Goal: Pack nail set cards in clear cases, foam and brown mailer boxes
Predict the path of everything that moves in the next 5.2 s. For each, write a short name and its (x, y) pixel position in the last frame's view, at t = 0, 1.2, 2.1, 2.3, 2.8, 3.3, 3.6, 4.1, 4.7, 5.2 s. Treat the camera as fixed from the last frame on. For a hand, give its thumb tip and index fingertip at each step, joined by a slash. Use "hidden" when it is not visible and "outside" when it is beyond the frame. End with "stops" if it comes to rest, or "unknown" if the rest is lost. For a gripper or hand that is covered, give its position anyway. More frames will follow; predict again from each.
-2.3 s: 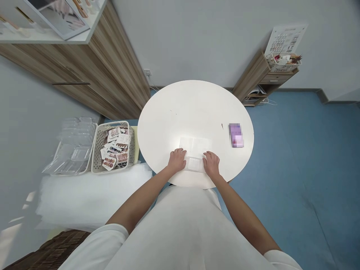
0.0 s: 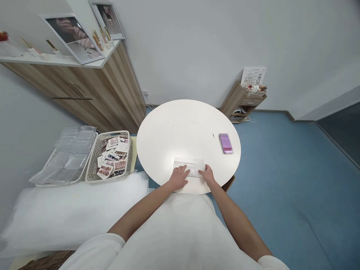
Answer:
clear case wrapped in white foam: (190, 168) (186, 167) (188, 164) (188, 165) (187, 171) (186, 169) (187, 168) (188, 167) (189, 167) (180, 162)
left hand: (187, 181)/(190, 171) (180, 168)/(176, 167) (186, 175)/(189, 170) (187, 175)/(190, 169) (188, 182)/(189, 171) (186, 173)/(185, 171) (183, 171)/(183, 164) (184, 173)/(184, 167) (182, 169)/(178, 168) (176, 165)/(174, 162)
right hand: (199, 170)/(202, 166) (195, 173)/(192, 168) (191, 169)/(190, 168) (192, 172)/(191, 167) (190, 180)/(187, 173) (189, 172)/(189, 171) (191, 167)/(189, 161) (191, 178)/(189, 170) (196, 173)/(195, 168) (184, 168)/(184, 161)

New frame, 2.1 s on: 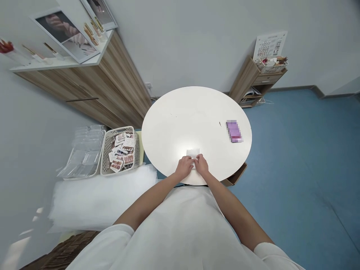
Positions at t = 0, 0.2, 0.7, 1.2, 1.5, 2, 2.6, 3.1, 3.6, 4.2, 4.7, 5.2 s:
clear case wrapped in white foam: (193, 155) (193, 156) (192, 162) (191, 160) (192, 159) (193, 158) (194, 159) (184, 154) (156, 140) (152, 137) stops
left hand: (191, 166)/(194, 161) (192, 166)/(195, 160) (193, 173)/(194, 162) (190, 164)/(190, 162) (188, 162)/(187, 155) (189, 164)/(189, 159) (187, 161)/(183, 159) (181, 156)/(179, 153) (153, 146)/(151, 142) (151, 144)/(147, 140) (157, 158)/(154, 153) (154, 187)/(153, 182)
right hand: (196, 160)/(196, 159) (197, 163)/(196, 158) (196, 171)/(192, 164) (194, 163)/(194, 162) (196, 158)/(194, 152) (196, 169)/(194, 161) (200, 164)/(201, 159) (188, 159)/(188, 152) (158, 145)/(158, 142) (156, 142)/(159, 137) (168, 159)/(168, 155) (167, 177)/(167, 176)

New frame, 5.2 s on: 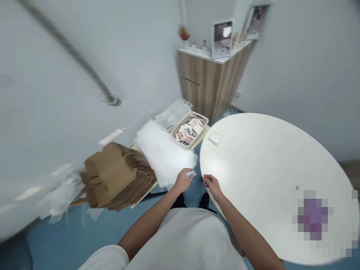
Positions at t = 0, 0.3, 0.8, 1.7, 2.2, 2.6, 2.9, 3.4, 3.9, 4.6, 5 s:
brown cardboard mailer box: (110, 174) (110, 174) (113, 169) (111, 167) (110, 170) (132, 166) (177, 163) (238, 185) (245, 184) (244, 179) (244, 180)
left hand: (192, 175)/(193, 170) (158, 178)/(160, 172) (116, 189)/(116, 186) (106, 188)/(111, 188) (114, 196)/(121, 195) (115, 191)/(118, 182) (147, 178)/(144, 165) (209, 180)/(209, 175) (221, 174)/(220, 171) (219, 185)/(223, 171) (223, 189)/(233, 176)
right hand: (204, 178)/(203, 176) (169, 172)/(171, 168) (133, 168)/(133, 166) (123, 188)/(128, 188) (120, 173)/(126, 164) (151, 167)/(156, 166) (199, 176)/(200, 172) (273, 217)/(270, 207) (267, 218)/(264, 210) (261, 212)/(275, 213) (272, 186)/(275, 186)

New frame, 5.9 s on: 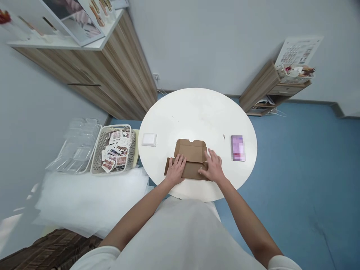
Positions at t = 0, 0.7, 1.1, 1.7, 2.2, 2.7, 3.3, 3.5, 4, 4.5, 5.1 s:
brown cardboard mailer box: (191, 160) (185, 166) (184, 169) (182, 171) (181, 172) (186, 169) (190, 168) (192, 168) (197, 162) (199, 155) (201, 154)
left hand: (184, 179)/(187, 159) (162, 177)/(163, 170) (169, 179)/(167, 171) (166, 179)/(167, 173) (171, 195)/(171, 168) (177, 192)/(174, 167) (185, 192)/(180, 167) (187, 192)/(182, 166) (192, 185)/(181, 163) (191, 176)/(186, 164) (178, 171)/(171, 160)
right hand: (200, 171)/(204, 153) (193, 188)/(193, 167) (188, 192)/(189, 169) (183, 200)/(186, 173) (185, 198)/(186, 172) (208, 184)/(211, 177) (203, 180)/(205, 178) (206, 180)/(207, 178) (207, 176)/(211, 170) (209, 173)/(211, 165) (212, 171)/(217, 163)

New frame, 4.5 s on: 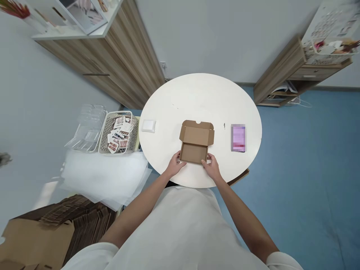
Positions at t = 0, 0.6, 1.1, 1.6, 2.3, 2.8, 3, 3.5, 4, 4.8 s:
clear case wrapped in white foam: (148, 126) (148, 126) (148, 126) (150, 130) (192, 151) (193, 155) (194, 156) (194, 156) (194, 156) hidden
brown cardboard mailer box: (195, 143) (197, 142) (197, 142) (197, 142) (197, 142) (197, 142) (197, 142) (196, 143) (196, 152) (194, 159)
left hand: (185, 162)/(181, 150) (172, 157)/(167, 146) (144, 129)/(140, 124) (149, 136)/(148, 129) (190, 157)/(191, 149) (193, 158)/(190, 162) (182, 147)/(183, 144) (175, 132)/(183, 135) (169, 143)/(182, 143) (189, 169)/(187, 162)
right hand: (203, 161)/(207, 154) (205, 159)/(211, 152) (155, 126)/(156, 130) (153, 131)/(157, 129) (196, 158)/(201, 149) (192, 162)/(197, 152) (211, 149)/(213, 142) (219, 136)/(210, 135) (222, 147)/(212, 143) (201, 167)/(202, 162)

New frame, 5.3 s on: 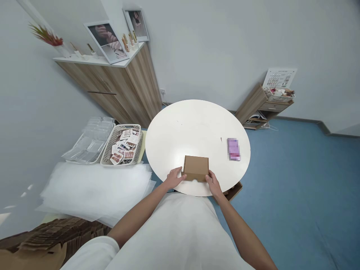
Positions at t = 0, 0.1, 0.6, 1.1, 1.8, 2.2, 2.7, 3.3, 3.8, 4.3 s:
brown cardboard mailer box: (196, 168) (195, 167) (188, 168) (187, 167) (186, 168) (185, 169) (186, 169) (199, 173) (234, 182) (260, 197)
left hand: (186, 175)/(183, 168) (187, 177)/(186, 168) (176, 167)/(176, 161) (175, 166)/(176, 158) (172, 162)/(173, 157) (172, 174)/(175, 165) (172, 163)/(173, 161) (188, 175)/(188, 169) (225, 187)/(223, 175) (259, 201)/(260, 191)
right hand: (207, 175)/(209, 169) (204, 177)/(207, 170) (199, 175)/(204, 165) (200, 170)/(200, 164) (196, 174)/(199, 165) (194, 181)/(197, 171) (198, 173)/(201, 167) (212, 177)/(213, 177) (248, 191)/(248, 186) (270, 208)/(269, 203)

